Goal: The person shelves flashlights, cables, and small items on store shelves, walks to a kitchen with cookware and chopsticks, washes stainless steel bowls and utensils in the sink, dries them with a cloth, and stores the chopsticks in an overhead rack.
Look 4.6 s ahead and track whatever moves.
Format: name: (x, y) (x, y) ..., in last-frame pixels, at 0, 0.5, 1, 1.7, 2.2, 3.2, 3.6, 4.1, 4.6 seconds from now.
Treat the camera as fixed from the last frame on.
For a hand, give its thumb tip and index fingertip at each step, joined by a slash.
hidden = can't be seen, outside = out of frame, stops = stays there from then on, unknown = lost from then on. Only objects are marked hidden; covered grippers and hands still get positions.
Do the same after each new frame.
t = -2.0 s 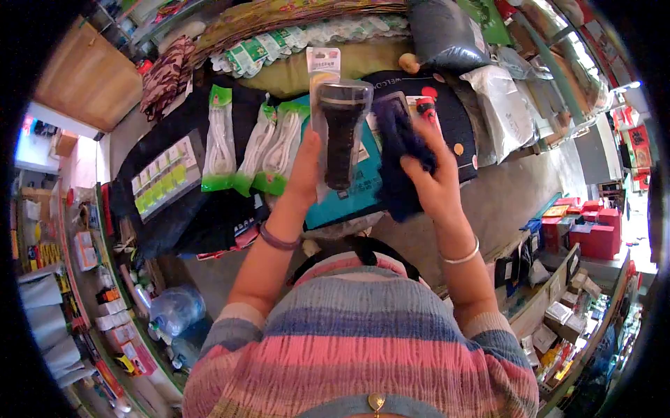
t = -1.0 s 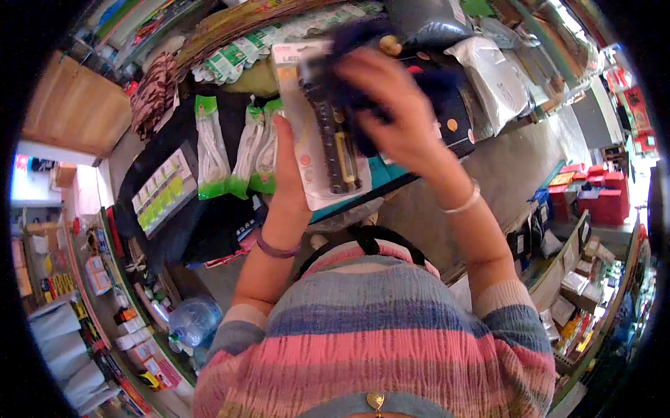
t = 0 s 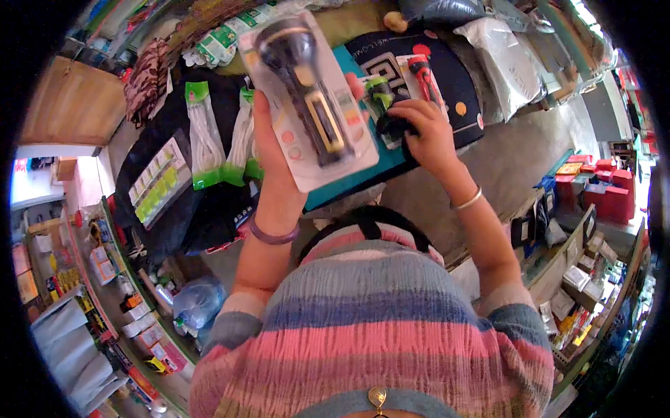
packaged black flashlight: (308, 96) (367, 140) (329, 121) (343, 116) (343, 116) (361, 100) (343, 97) (219, 361) (211, 403)
dark blue cloth: (396, 125) (357, 48) (431, 150) (383, 164) (304, 155) (308, 144) (308, 144) (308, 144) hidden
left hand: (257, 93)/(329, 70) (326, 136)/(379, 130) (310, 111)/(339, 113) (212, 149)/(194, 139) (279, 154)/(282, 148) (372, 130)/(349, 110) (369, 143)/(300, 131) (255, 360)/(230, 379) (227, 397)/(221, 412)
right hand: (409, 131)/(397, 112) (425, 78)/(385, 52) (450, 148)/(434, 126) (391, 162)/(377, 142) (316, 181)/(313, 149) (369, 120)/(369, 104) (365, 132)/(369, 85) (245, 355)/(215, 339) (223, 403)/(210, 395)

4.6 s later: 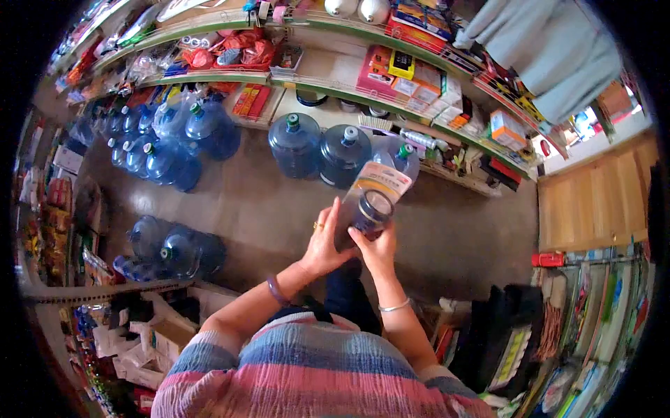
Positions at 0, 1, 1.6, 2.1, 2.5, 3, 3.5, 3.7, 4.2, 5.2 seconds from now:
packaged black flashlight: (370, 209) (334, 52) (339, 54) (344, 55) (347, 56) (351, 49) (342, 51) hidden hidden hidden
left hand: (351, 245)/(335, 195) (340, 64)/(334, 56) (345, 64)/(343, 58) (349, 61)/(347, 54) (341, 73)/(339, 64) (337, 73)/(335, 64) (334, 72)/(332, 64) (327, 88)/(325, 82) (349, 133)/(353, 131) (442, 409)/(447, 407)
right hand: (350, 230)/(372, 208) (336, 49)/(345, 47) (353, 50)/(363, 49) (357, 52)/(367, 52) (350, 52)/(360, 52) (349, 54)/(366, 53) (344, 58)/(352, 55) (334, 78)/(335, 80) (401, 148)/(408, 147) outside

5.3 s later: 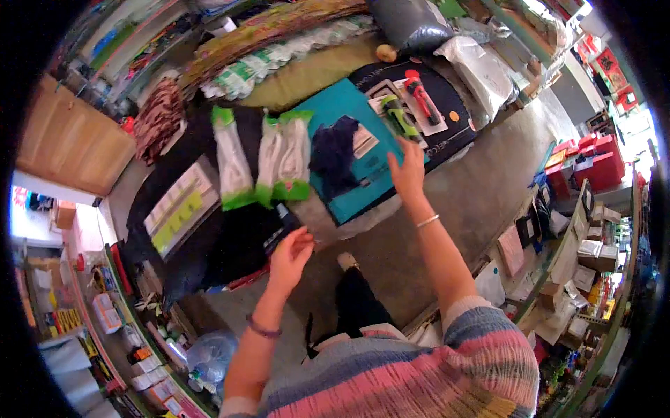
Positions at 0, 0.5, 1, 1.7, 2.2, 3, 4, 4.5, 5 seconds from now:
packaged green flashlight: (399, 118) (407, 106) (255, 259) outside outside outside outside stops
left hand: (309, 248)/(305, 229) (382, 159)/(368, 139) (276, 265)/(239, 258) outside outside outside outside outside outside
right hand: (389, 156)/(400, 140) (408, 120)/(417, 113) (293, 283)/(275, 255) outside outside outside outside outside outside

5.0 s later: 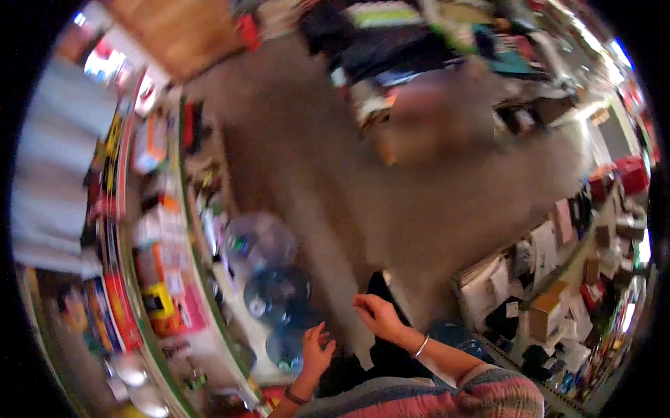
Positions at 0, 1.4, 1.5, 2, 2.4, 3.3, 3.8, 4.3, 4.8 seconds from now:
packaged red flashlight: hidden (533, 33) (533, 33) (533, 35) (529, 20) (359, 348) (202, 397) (190, 373) (183, 367)
left hand: (332, 343)/(323, 324) (517, 54)/(515, 50) (520, 51)/(518, 47) (527, 46)/(521, 47) (524, 36)/(521, 36) (358, 321)/(345, 315) (234, 390)/(230, 385) (199, 380)/(198, 375) (190, 373)/(190, 366)
right hand: (361, 309)/(357, 297) (542, 67)/(543, 63) (541, 62)/(542, 59) (530, 51)/(532, 46) (529, 39)/(529, 30) (379, 298)/(353, 299) (231, 382)/(217, 374) (197, 371)/(190, 365) (191, 365)/(186, 360)

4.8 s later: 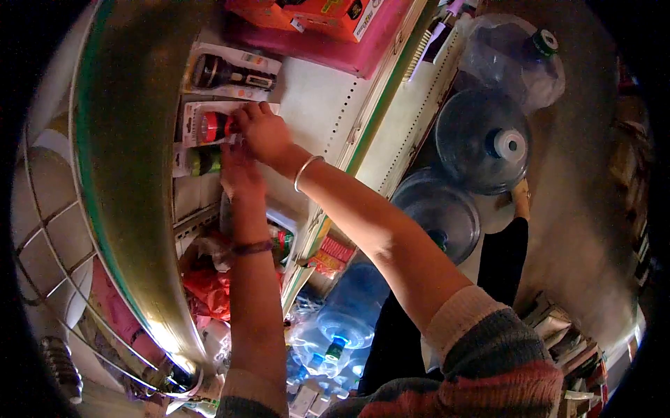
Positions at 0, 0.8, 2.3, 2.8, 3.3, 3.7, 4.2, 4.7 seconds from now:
right hand: (245, 129)/(240, 113) (239, 143)/(236, 117) unknown

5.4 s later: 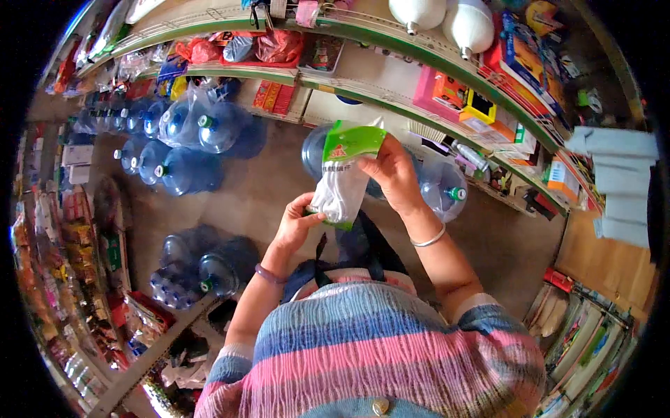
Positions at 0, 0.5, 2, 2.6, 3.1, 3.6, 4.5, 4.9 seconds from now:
white cable in green-edged bag: (344, 175) (351, 112) (350, 67) hidden hidden hidden hidden hidden
white cable in green-edged bag: (444, 414) (444, 414) (444, 414) (444, 414) (444, 414) (446, 412) (456, 410) (428, 392)
left hand: (325, 218)/(324, 197) (333, 151)/(333, 144) (357, 166)/(358, 165) (391, 322)/(395, 317) (440, 399)/(443, 396) outside/(448, 417) (443, 413)/(450, 410) (390, 413)/(407, 400)
right hand: (358, 164)/(361, 133) (367, 96)/(364, 93) (370, 159)/(374, 151) (404, 324)/(406, 319) (435, 413)/(438, 413) outside outside outside

